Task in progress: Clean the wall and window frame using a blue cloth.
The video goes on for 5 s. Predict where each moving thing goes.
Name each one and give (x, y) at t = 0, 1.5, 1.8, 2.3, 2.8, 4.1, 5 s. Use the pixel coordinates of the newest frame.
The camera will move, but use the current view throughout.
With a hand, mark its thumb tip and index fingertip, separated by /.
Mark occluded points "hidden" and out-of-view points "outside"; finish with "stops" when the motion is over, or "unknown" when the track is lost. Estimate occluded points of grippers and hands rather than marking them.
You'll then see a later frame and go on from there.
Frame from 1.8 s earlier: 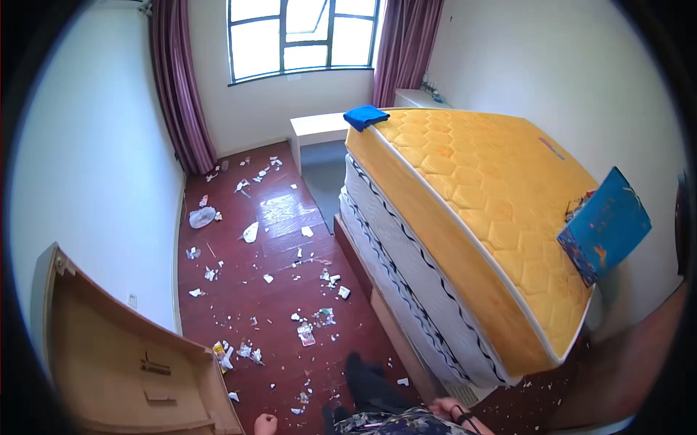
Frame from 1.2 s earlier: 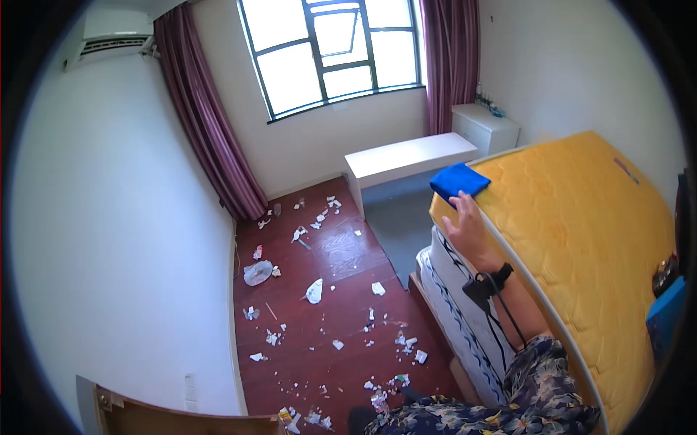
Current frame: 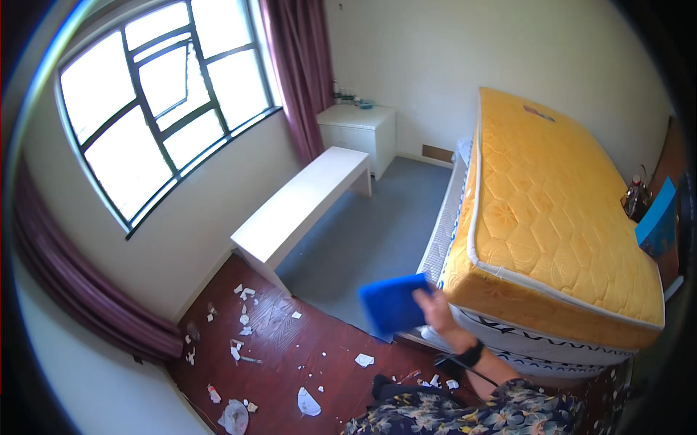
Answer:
blue cloth: (394, 304) (313, 174) (334, 145) (373, 135) (391, 117) (422, 101) (478, 55)
left hand: outside (313, 186)/(319, 184) (330, 151)/(336, 155) (363, 137)/(367, 141) (387, 120)/(391, 120) (414, 103)/(417, 108) (419, 95)/(421, 98)
right hand: (416, 290)/(410, 286) (304, 195)/(319, 174) (329, 163)/(341, 147) (387, 138)/(384, 140) (395, 116)/(401, 116) (427, 99)/(425, 104) (473, 56)/(477, 52)

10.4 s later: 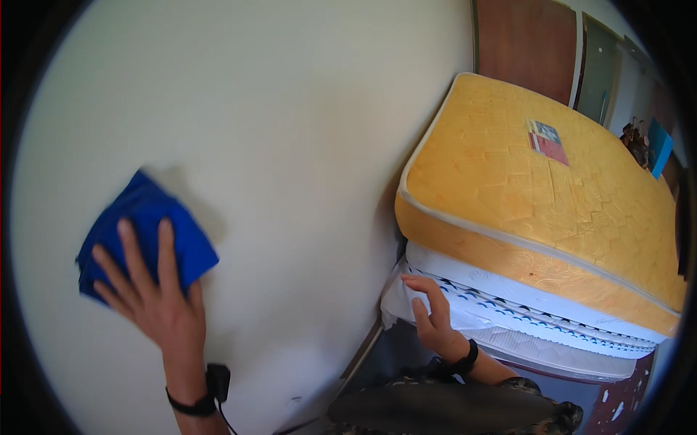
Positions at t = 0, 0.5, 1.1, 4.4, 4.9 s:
blue cloth: (149, 237) (353, 199) (285, 242) outside outside
left hand: (179, 267)/(164, 223) (359, 221)/(366, 197) (296, 262)/(301, 233) outside outside
right hand: (417, 301)/(410, 285) (487, 283)/(478, 275) (443, 272)/(429, 271) (204, 352)/(187, 320) (237, 362)/(226, 325)

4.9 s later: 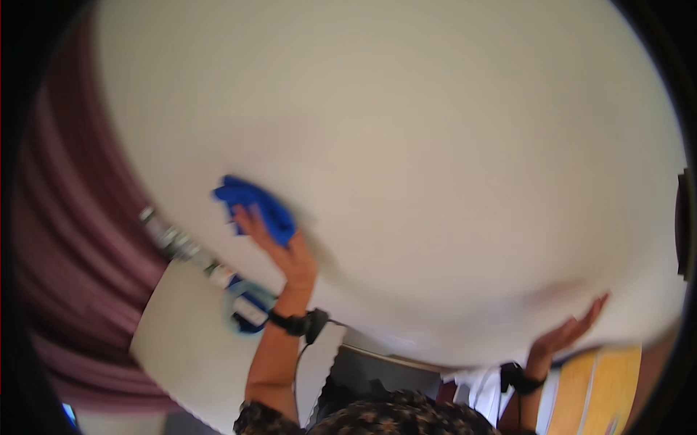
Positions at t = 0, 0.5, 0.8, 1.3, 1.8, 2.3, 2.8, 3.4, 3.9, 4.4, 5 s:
blue cloth: (257, 209) (539, 287) (587, 313) (539, 346) (509, 319) (301, 257) (253, 275) (352, 323) (399, 336) (473, 351) (360, 312)
left hand: (289, 227)/(252, 205) (530, 308)/(550, 297) (575, 326)/(588, 325) (531, 354)/(542, 350) (504, 331)/(522, 322) (330, 270)/(297, 256) (250, 268)/(246, 273) (343, 313)/(346, 316) (402, 329)/(387, 327) (472, 342)/(476, 341) (356, 300)/(359, 291)
right hand: (577, 317)/(598, 297) (557, 409)/(574, 397) outside/(567, 429) outside (582, 384)/(587, 368) (601, 327)/(610, 301) (592, 298)/(601, 283) (598, 331)/(604, 307) (589, 382)/(591, 368) (577, 406)/(578, 396) (556, 388)/(555, 378)

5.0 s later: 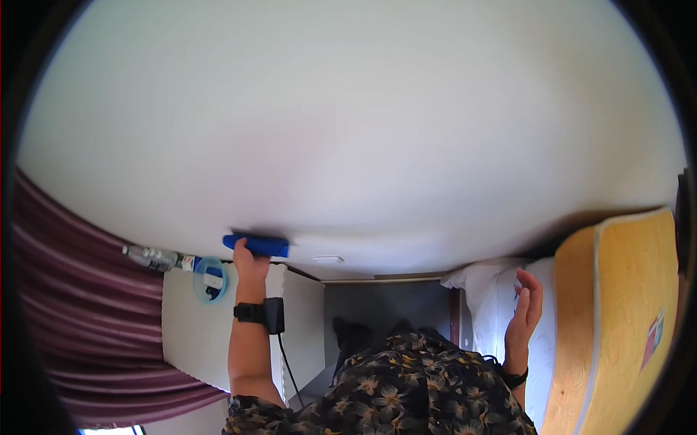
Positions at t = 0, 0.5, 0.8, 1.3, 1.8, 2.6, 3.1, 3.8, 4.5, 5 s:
blue cloth: (258, 246) (253, 229) (249, 256) (315, 263) (352, 289) (463, 285) (479, 255) (440, 262) (416, 242) (388, 253)
left hand: (245, 237)/(253, 228) (278, 234)/(248, 231) (244, 252)/(245, 251) (306, 258)/(313, 255) (326, 282)/(348, 280) (279, 318)/(286, 318) (288, 319)/(295, 318) (260, 347)/(265, 345) (274, 342)/(283, 341) (261, 359)/(269, 357)
right hand: (527, 291)/(523, 274) (488, 268)/(483, 254) (468, 266)/(464, 254) (452, 276)/(445, 264) (385, 285)/(370, 276) (464, 281)/(463, 280) (488, 250)/(489, 247) (446, 257)/(451, 252) (435, 233)/(429, 232) (394, 249)/(399, 239)

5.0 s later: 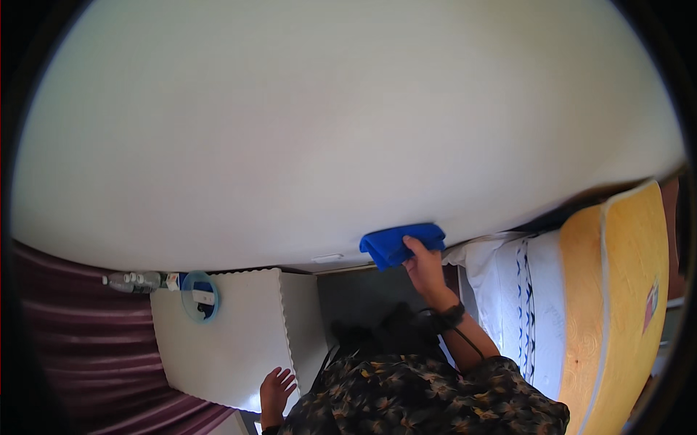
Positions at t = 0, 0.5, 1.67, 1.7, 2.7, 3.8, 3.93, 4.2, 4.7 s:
blue cloth: (401, 244) (371, 262) (262, 308) (262, 316) (332, 410) (295, 429) (286, 425) (269, 409) (286, 392)
left hand: (273, 372)/(280, 368) (266, 413)/(272, 406) (247, 349)/(257, 339) (243, 348)/(255, 336) (322, 431)/(317, 425) outside outside outside (236, 430)/(238, 426)
right hand: (407, 239)/(410, 227) (373, 255)/(372, 250) (313, 328)/(271, 292) (301, 329)/(263, 291) (329, 399)/(320, 390) (290, 429)/(288, 422) (281, 426)/(278, 419) (264, 408)/(262, 401) (286, 388)/(284, 383)

